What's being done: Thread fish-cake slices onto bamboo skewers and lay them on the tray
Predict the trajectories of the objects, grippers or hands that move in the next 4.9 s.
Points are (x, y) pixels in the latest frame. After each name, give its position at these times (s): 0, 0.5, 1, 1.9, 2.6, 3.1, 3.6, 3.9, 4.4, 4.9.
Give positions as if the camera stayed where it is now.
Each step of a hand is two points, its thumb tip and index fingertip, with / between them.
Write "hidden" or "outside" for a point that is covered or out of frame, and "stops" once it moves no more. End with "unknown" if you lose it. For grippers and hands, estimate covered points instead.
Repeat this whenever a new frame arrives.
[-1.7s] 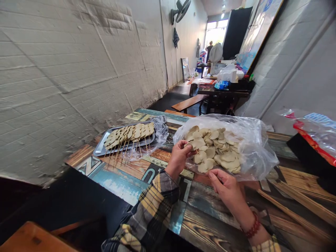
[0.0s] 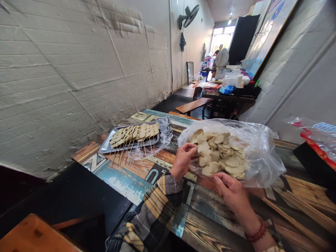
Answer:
fish-cake slice: (203, 148) (203, 149) (205, 151) (204, 152) (203, 157) (204, 156) (205, 149) stops
left hand: (200, 149)/(195, 149) (199, 149)/(196, 149) (203, 151)/(199, 151) (201, 148)/(200, 148) (203, 150)/(201, 153) (204, 150)/(203, 154) (209, 157)/(207, 150) (209, 158)/(207, 151) (211, 159)/(207, 150) (200, 146)/(203, 149)

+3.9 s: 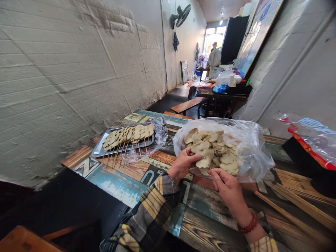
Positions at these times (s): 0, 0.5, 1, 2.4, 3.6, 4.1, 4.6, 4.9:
bamboo skewer with fish-cake slices: (204, 161) (204, 162) (202, 162) (201, 163) (207, 164) (212, 161) (218, 157) (221, 155)
fish-cake slice: (199, 148) (199, 148) (200, 151) (199, 153) (206, 155) (211, 153) (217, 150) (220, 148)
left hand: (203, 157)/(201, 150) (205, 157)/(202, 150) (195, 146)/(197, 148) (198, 150)/(197, 152) (200, 149)/(200, 151) (194, 153)/(196, 152) (207, 158)/(208, 155) (208, 157)/(209, 158)

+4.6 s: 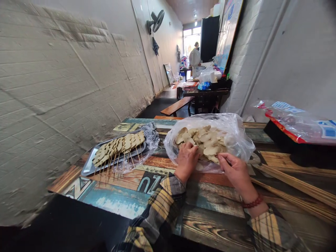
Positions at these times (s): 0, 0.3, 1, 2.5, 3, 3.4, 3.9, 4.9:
bamboo skewer with fish-cake slices: (207, 152) (210, 150) (207, 154) (194, 162) stops
fish-cake slice: (205, 146) (208, 143) (205, 147) (194, 162) stops
fish-cake slice: hidden (191, 144) (185, 145) (180, 144) (181, 144) (183, 145) (182, 145) (184, 146)
left hand: (199, 154)/(199, 152) (199, 153)/(201, 154) (186, 146)/(183, 144) (179, 145)/(179, 145) (181, 146)/(180, 145) (182, 146)/(180, 145) (178, 146)/(178, 145) (180, 147)/(180, 145)

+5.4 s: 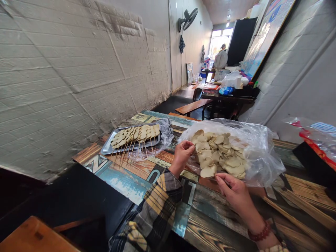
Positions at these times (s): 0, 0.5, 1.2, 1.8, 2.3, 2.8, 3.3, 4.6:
bamboo skewer with fish-cake slices: (207, 163) (207, 162) (207, 162) (205, 162) (205, 162) (203, 161) (208, 156) (210, 154)
fish-cake slice: (206, 163) (207, 162) (207, 162) (205, 162) (205, 162) (203, 161) (206, 156) (210, 154)
fish-cake slice: (202, 147) (202, 147) (203, 154) (202, 156) (202, 156) (200, 154) (203, 149) (206, 147)
left hand: (196, 147)/(194, 148) (196, 144)/(196, 145) (201, 148)/(199, 148) (200, 148)/(199, 149) (200, 148)/(199, 150) (196, 145)/(196, 147) (207, 153)/(209, 151) (195, 142)/(203, 144)
right hand: (216, 177)/(212, 180) (217, 176)/(214, 179) (217, 175)/(213, 179) (214, 176)/(212, 182) (213, 176)/(210, 180) (214, 176)/(211, 179) (215, 173)/(211, 175) (220, 173)/(216, 174)

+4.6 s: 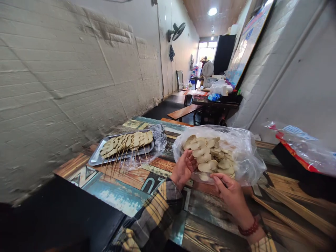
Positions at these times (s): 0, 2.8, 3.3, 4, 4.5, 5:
bamboo skewer with fish-cake slices: (203, 159) (103, 154) (104, 148) stops
small bundle of bamboo skewers: (289, 221) (289, 221) (289, 221) (289, 221) (289, 221) (299, 224)
right hand: (214, 176)/(210, 177) (97, 171)/(96, 176) (152, 176)/(152, 178) (217, 176)/(212, 175) (220, 174)/(215, 173) (268, 209)/(262, 197)

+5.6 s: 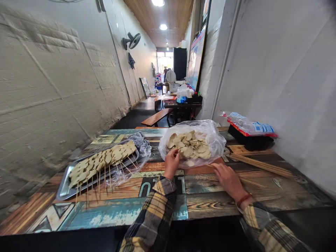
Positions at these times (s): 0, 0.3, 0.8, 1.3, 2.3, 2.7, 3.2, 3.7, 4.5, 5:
small bundle of bamboo skewers: (243, 179) (223, 174) (216, 175) (206, 174) (185, 171) (187, 167) (188, 169) (188, 167) (215, 162) (207, 159)
single bare bamboo skewer: hidden hidden hidden hidden hidden hidden hidden hidden (255, 170) (267, 168)
left hand: (179, 153)/(181, 150) (189, 160)/(190, 160) (195, 172)/(194, 175) (196, 174)/(197, 175) (192, 167)/(192, 170) (202, 180)/(201, 181) (199, 175)/(199, 177) (201, 175)/(201, 178) (230, 179)/(232, 174) (217, 180)/(216, 169)
right hand: (216, 170)/(212, 167) (202, 168)/(200, 167) (199, 174)/(201, 178) (197, 177)/(197, 174) (203, 191)/(199, 193) (204, 188)/(201, 194) (208, 193)/(207, 199) (212, 195)/(212, 203) (250, 190)/(246, 188) (251, 188)/(248, 185)

